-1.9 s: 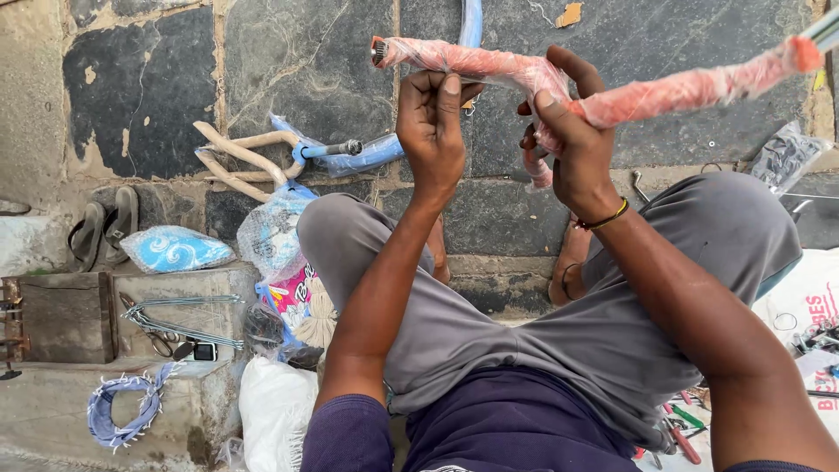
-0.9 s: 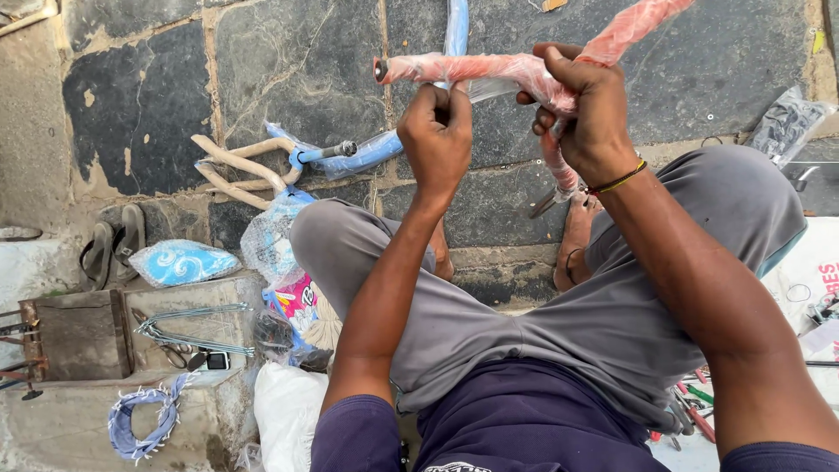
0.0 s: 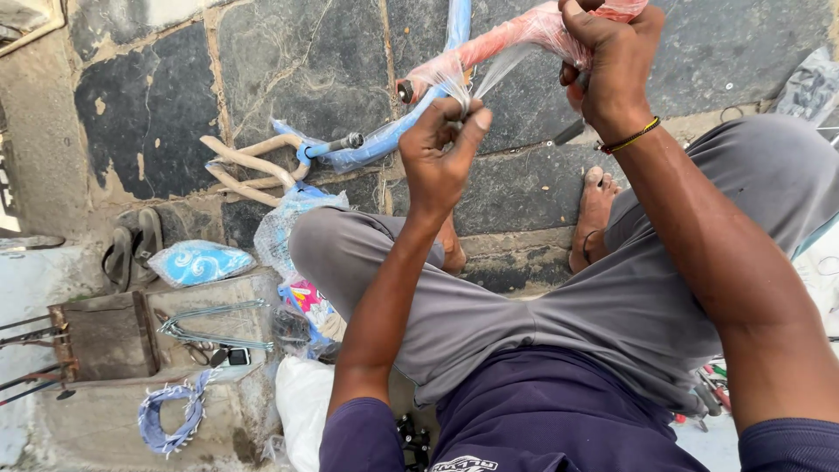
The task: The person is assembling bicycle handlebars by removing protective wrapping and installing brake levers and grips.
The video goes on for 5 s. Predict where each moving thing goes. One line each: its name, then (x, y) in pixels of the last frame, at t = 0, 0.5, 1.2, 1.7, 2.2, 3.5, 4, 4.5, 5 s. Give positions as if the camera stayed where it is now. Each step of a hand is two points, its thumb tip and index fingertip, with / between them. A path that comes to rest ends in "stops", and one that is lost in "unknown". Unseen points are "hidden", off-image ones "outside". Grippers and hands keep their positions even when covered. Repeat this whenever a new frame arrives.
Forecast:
chrome handlebar with stem, wrapped in orange: (583, 33) (570, 34) (549, 25) (582, 35) (601, 51) (636, 67) (628, 63) (619, 30) (433, 94)
strip of clear plastic film: (472, 85) (440, 78) (411, 103) (457, 95) (476, 113) (494, 126) (492, 186) (517, 163) (481, 145)
strip of orange protective wrap: (475, 50) (462, 43) (464, 61) (465, 48) (459, 37) (491, 44) (461, 40) (479, 61) (457, 15)
left hand: (481, 117)/(479, 112) (399, 82)/(386, 54) (386, 111)/(386, 91) (416, 103)/(414, 116) (478, 145)/(473, 136) (451, 165)/(460, 148) (484, 205)/(471, 184) (529, 147)/(522, 121) (423, 57)/(424, 63)
right hand: (572, 1)/(571, 19) (544, 12)/(554, 58) (579, 18)/(580, 57) (605, 15)/(595, 41) (624, 12)/(615, 44) (645, 21)/(626, 51) (646, 17)/(632, 52) (615, 8)/(592, 27) (585, 16)/outside

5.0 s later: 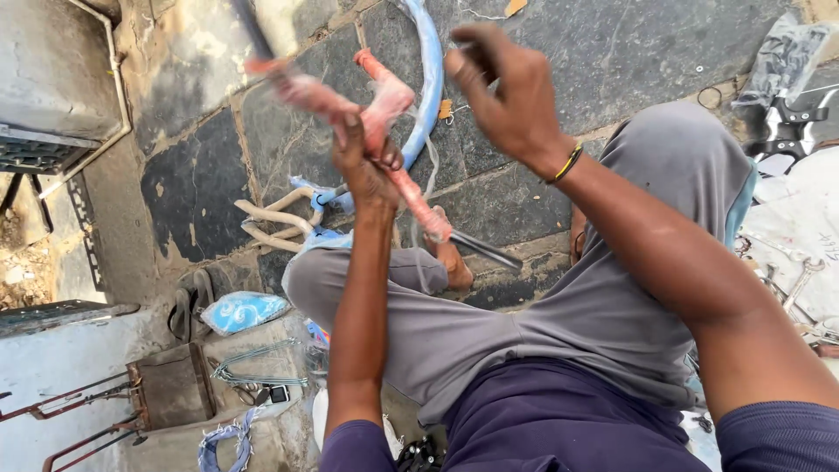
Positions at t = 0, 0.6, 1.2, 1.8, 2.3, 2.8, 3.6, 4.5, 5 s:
chrome handlebar with stem, wrapped in orange: (374, 138) (370, 154) (408, 175) (397, 163) (379, 141) (358, 149) (377, 121) (404, 149) (420, 128)
strip of clear plastic film: (430, 170) (455, 195) (439, 167) (464, 193) (450, 222) (546, 246) (473, 296) stops
strip of orange protective wrap: (378, 72) (396, 79) (520, 144) (491, 95) (415, 102) (395, 109) (396, 105) (445, 86) (439, 83)
left hand: (355, 111)/(363, 114) (325, 112)/(352, 141) (387, 125)/(416, 155) (368, 121)/(400, 143) (344, 100)/(364, 125) (321, 113)/(346, 128) (351, 101)/(361, 118) (410, 101)/(410, 120) (388, 92)/(406, 136)
right hand: (450, 58)/(456, 38) (407, 160)/(401, 117) (427, 111)/(417, 108) (521, 138)/(523, 113) (459, 297)/(469, 294) (495, 185)/(490, 150) (441, 360)/(440, 362) (445, 158)/(451, 151) (471, 152)/(469, 130)

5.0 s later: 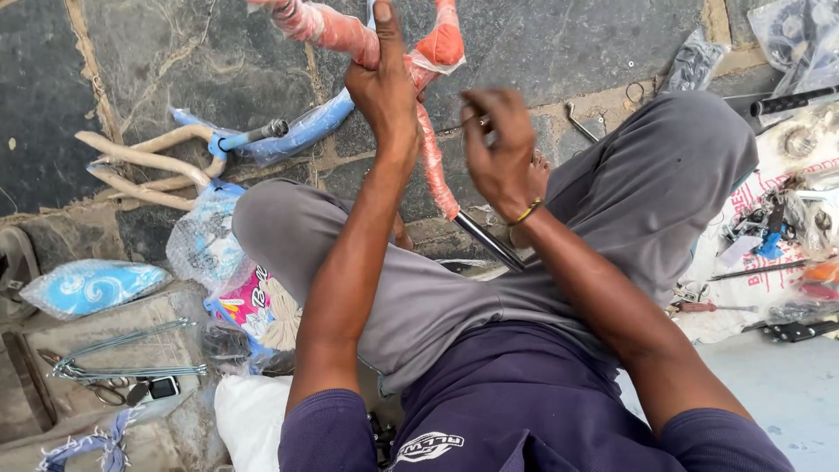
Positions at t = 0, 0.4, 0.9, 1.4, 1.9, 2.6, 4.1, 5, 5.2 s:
chrome handlebar with stem, wrapped in orange: (413, 72) (413, 71) (418, 72) (409, 40) (485, 44) (493, 44) (565, 0) (565, 7) (551, 17)
strip of orange protective wrap: (446, 20) (440, 9) (433, 10) outside outside (351, 24) (467, 22) (465, 6) (458, 19)
left hand: (384, 16)/(391, 79) (380, 23)/(393, 84) (391, 27)/(403, 71) (414, 47)/(389, 43) (372, 46)/(364, 37) (326, 43)/(311, 35) (323, 69)/(315, 56) (398, 56)/(410, 24) (386, 81)/(387, 88)
right hand: (465, 111)/(467, 85) (461, 73)/(456, 84) (464, 78)/(461, 84) (420, 83)/outside (482, 58)/(481, 39) (470, 59)/outside outside outside (548, 2)/outside

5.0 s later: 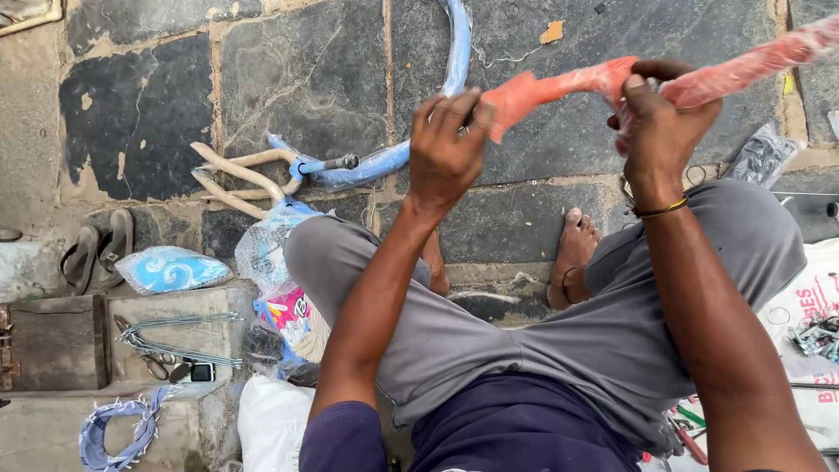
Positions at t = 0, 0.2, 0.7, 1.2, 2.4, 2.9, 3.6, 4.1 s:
chrome handlebar with stem, wrapped in orange: (632, 98) (618, 105) (612, 104) (583, 109) (599, 76) (556, 84) (464, 147) (468, 158)
strip of orange protective wrap: (537, 92) (525, 105) (517, 175) (466, 187) (547, 292) (235, 233) stops
left hand: (478, 120)/(493, 97) (464, 139)/(463, 145) (485, 232)/(493, 223) (451, 149)/(440, 166) (550, 331)/(526, 324) (359, 225)/(339, 192) (443, 121)/(462, 131) (443, 128)/(484, 145)
right hand: (644, 79)/(646, 70) (617, 93)/(618, 83) (609, 87)/(609, 80) (581, 90)/(579, 87) (599, 65)/(601, 72) (560, 57)/(552, 83) (548, 111)/(544, 85) (503, 192)/(501, 181)

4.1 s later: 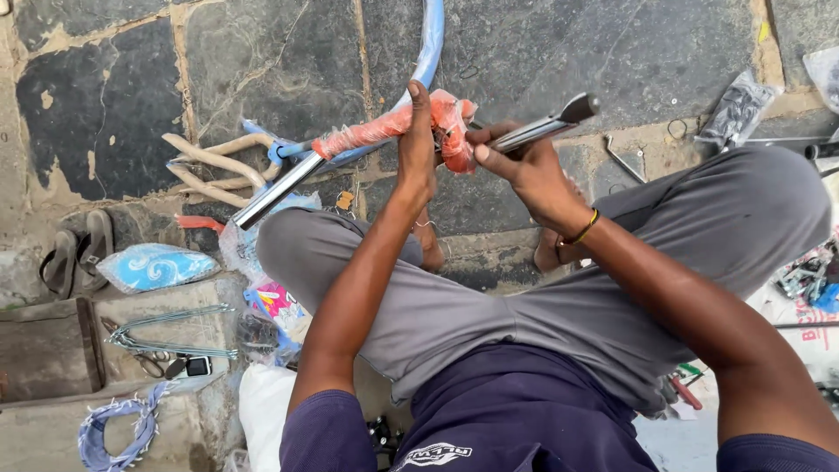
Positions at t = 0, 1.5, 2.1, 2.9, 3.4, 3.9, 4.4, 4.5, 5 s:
chrome handlebar with stem, wrapped in orange: (439, 118) (473, 161) (467, 165) (468, 166) (467, 177) (479, 179) (462, 190) (456, 190) (451, 172)
metal offset ring spanner: (624, 161) hidden (538, 148) (552, 153) (555, 148) (546, 149) (572, 177) (562, 194) (548, 209)
left hand: (408, 88)/(455, 103) (469, 151)/(474, 156) (472, 149)/(474, 171) (463, 146)/(471, 170) (474, 158)/(480, 180) (502, 171)/(480, 182) (475, 177)/(464, 182) (468, 177)/(466, 186) (460, 167)/(458, 172)

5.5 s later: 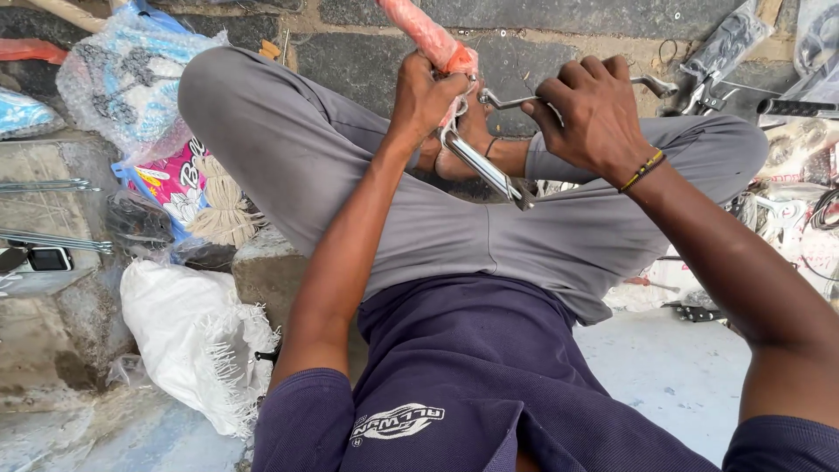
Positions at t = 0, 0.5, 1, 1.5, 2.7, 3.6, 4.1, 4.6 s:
chrome handlebar with stem, wrapped in orange: (459, 72) (462, 78) (461, 90) (476, 69) (473, 89) (471, 77) outside outside
metal offset ring spanner: (577, 92) (575, 62) (571, 108) (508, 114) (587, 87) (536, 119) (623, 66) (693, 21)
left hand: (465, 75)/(465, 68) (482, 61)/(472, 75) (481, 81)/(473, 74) (490, 38)/(485, 46) (491, 72)/(481, 47) (487, 68)/(488, 67) outside outside
right hand: (528, 107)/(551, 105) (521, 87)/(542, 85) (559, 95)/(596, 84) (495, 115)/(502, 100) (585, 76)/(636, 88) (529, 126)/(528, 101) (633, 66)/(629, 67) (710, 63)/(653, 40)

